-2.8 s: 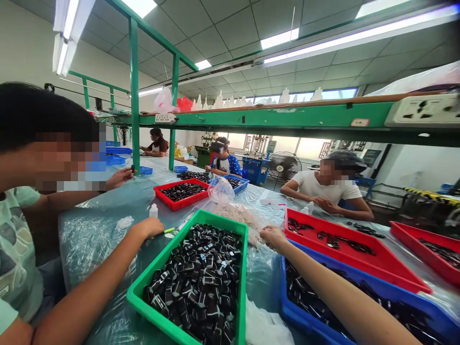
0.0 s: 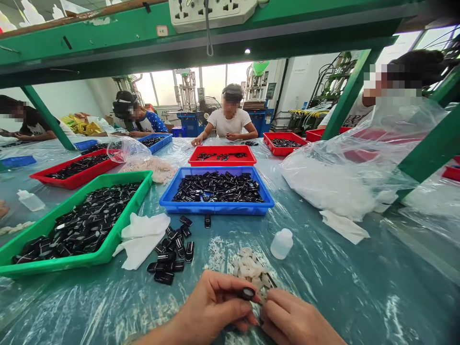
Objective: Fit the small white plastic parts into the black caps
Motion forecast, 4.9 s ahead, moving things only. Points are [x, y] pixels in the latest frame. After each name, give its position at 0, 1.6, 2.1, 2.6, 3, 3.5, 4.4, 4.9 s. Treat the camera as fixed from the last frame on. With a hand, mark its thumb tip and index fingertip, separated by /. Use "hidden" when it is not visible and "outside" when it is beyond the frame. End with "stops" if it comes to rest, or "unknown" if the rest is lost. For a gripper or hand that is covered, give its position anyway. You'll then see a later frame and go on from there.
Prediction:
black plastic cap: [246, 293] hidden [205, 241] [206, 242] [209, 244] [216, 254] [233, 282] [231, 281]
small white plastic insert: hidden hidden hidden hidden hidden [226, 266] [235, 274] [234, 272]

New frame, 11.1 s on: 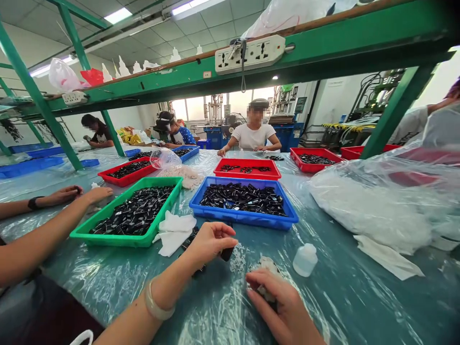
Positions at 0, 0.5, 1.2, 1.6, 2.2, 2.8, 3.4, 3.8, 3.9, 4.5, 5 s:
black plastic cap: [227, 252] [257, 272] [258, 265] [257, 269] [258, 274] [258, 275] [258, 276] [257, 275] [257, 275] [254, 270] [255, 272]
left hand: [236, 241]/[234, 238] [264, 254]/[256, 250] [255, 252]/[246, 272] [256, 254]/[245, 273] [257, 256]/[246, 277] [258, 260]/[249, 280] [261, 264]/[250, 283] [262, 263]/[252, 286] [262, 263]/[252, 286] [257, 257]/[250, 278] [259, 259]/[252, 280]
right hand: [250, 288]/[244, 283] [252, 277]/[256, 296] [255, 274]/[256, 298] [253, 279]/[258, 308] [256, 284]/[259, 313] [256, 287]/[257, 315] [256, 286]/[257, 315] [255, 286]/[256, 314] [255, 287]/[256, 315] [269, 267]/[265, 296] [270, 258]/[267, 282]

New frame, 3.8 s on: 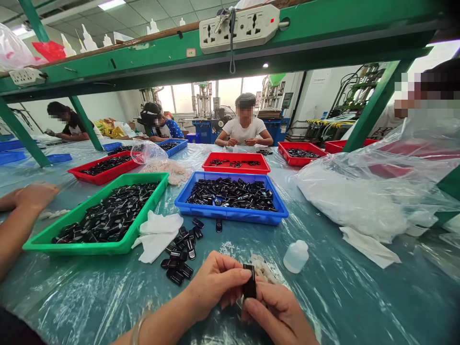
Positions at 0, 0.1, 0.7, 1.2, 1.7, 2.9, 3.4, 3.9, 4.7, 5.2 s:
black plastic cap: [249, 281] [249, 281] [245, 275] [246, 277] [247, 277] [247, 277] [247, 275] [247, 274] [254, 284] [261, 291]
left hand: [253, 268]/[243, 293] [253, 267]/[243, 293] [248, 261]/[240, 283] [250, 263]/[242, 286] [251, 266]/[243, 287] [250, 266]/[248, 287] [251, 269]/[247, 287] [252, 270]/[248, 285] [260, 296]/[262, 293] [271, 312]/[268, 311]
right hand: [246, 296]/[247, 325] [246, 297]/[248, 326] [261, 271]/[257, 302] [262, 260]/[259, 285] [274, 290]/[273, 301] [268, 280]/[261, 289] [270, 283]/[267, 295] [270, 287]/[267, 299] [297, 262]/[295, 224] [285, 265]/[276, 247]

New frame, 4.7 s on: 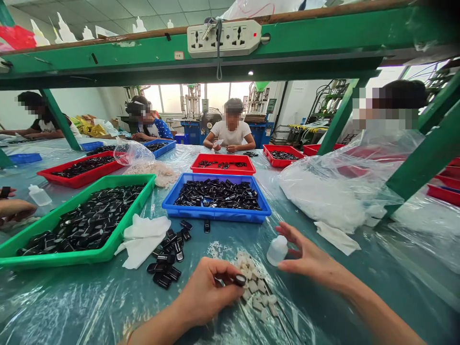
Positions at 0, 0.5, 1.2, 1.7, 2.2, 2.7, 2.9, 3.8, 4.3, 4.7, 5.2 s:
black plastic cap: [239, 280] [245, 286] [249, 295] [249, 295] [248, 294] [248, 295] [249, 295] [252, 299] [250, 296] [253, 300] [252, 296]
small translucent glue bottle: [277, 250] [274, 256] [265, 276] stops
left hand: [244, 291]/[246, 288] [253, 304]/[252, 303] [254, 311]/[252, 311] [254, 309]/[251, 311] [253, 307]/[254, 311] [253, 309]/[255, 308] [253, 308]/[255, 309] [257, 310]/[253, 315] [254, 310]/[254, 314] [258, 315]/[252, 321] [256, 309]/[252, 315]
right hand: [277, 256]/[276, 221] [267, 259]/[259, 243] [283, 262]/[255, 252] [280, 263]/[256, 254] [281, 265]/[256, 256] [275, 269]/[255, 259] [276, 268]/[256, 258] [282, 262]/[257, 256] [283, 263]/[257, 259] [281, 264]/[256, 259] [279, 265]/[257, 257]

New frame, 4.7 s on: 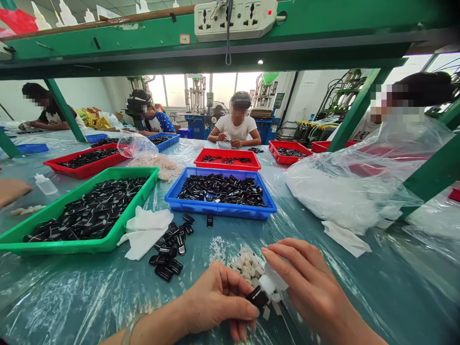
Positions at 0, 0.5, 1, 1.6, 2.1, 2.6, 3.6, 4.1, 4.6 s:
black plastic cap: [258, 298] [256, 294] [256, 296] [256, 293] [258, 299] [258, 296] [240, 263] [230, 248] [233, 251]
small translucent glue bottle: [273, 280] [273, 278] [274, 279] [273, 278] [273, 280] [276, 281] [286, 242] [282, 244] [282, 244]
left hand: [263, 314]/[256, 319] [260, 308]/[256, 313] [262, 311]/[257, 316] [263, 309]/[258, 314] [265, 312]/[258, 319] [264, 310]/[262, 318] [252, 279]/[250, 274] [243, 259]/[239, 261] [244, 263]/[242, 260]
right hand: [289, 263]/[262, 256] [286, 264]/[263, 255] [288, 262]/[262, 256] [285, 264]/[263, 255] [293, 265]/[264, 256] [295, 264]/[265, 258] [275, 243]/[278, 228] [277, 287]/[277, 301] [268, 309]/[273, 334]

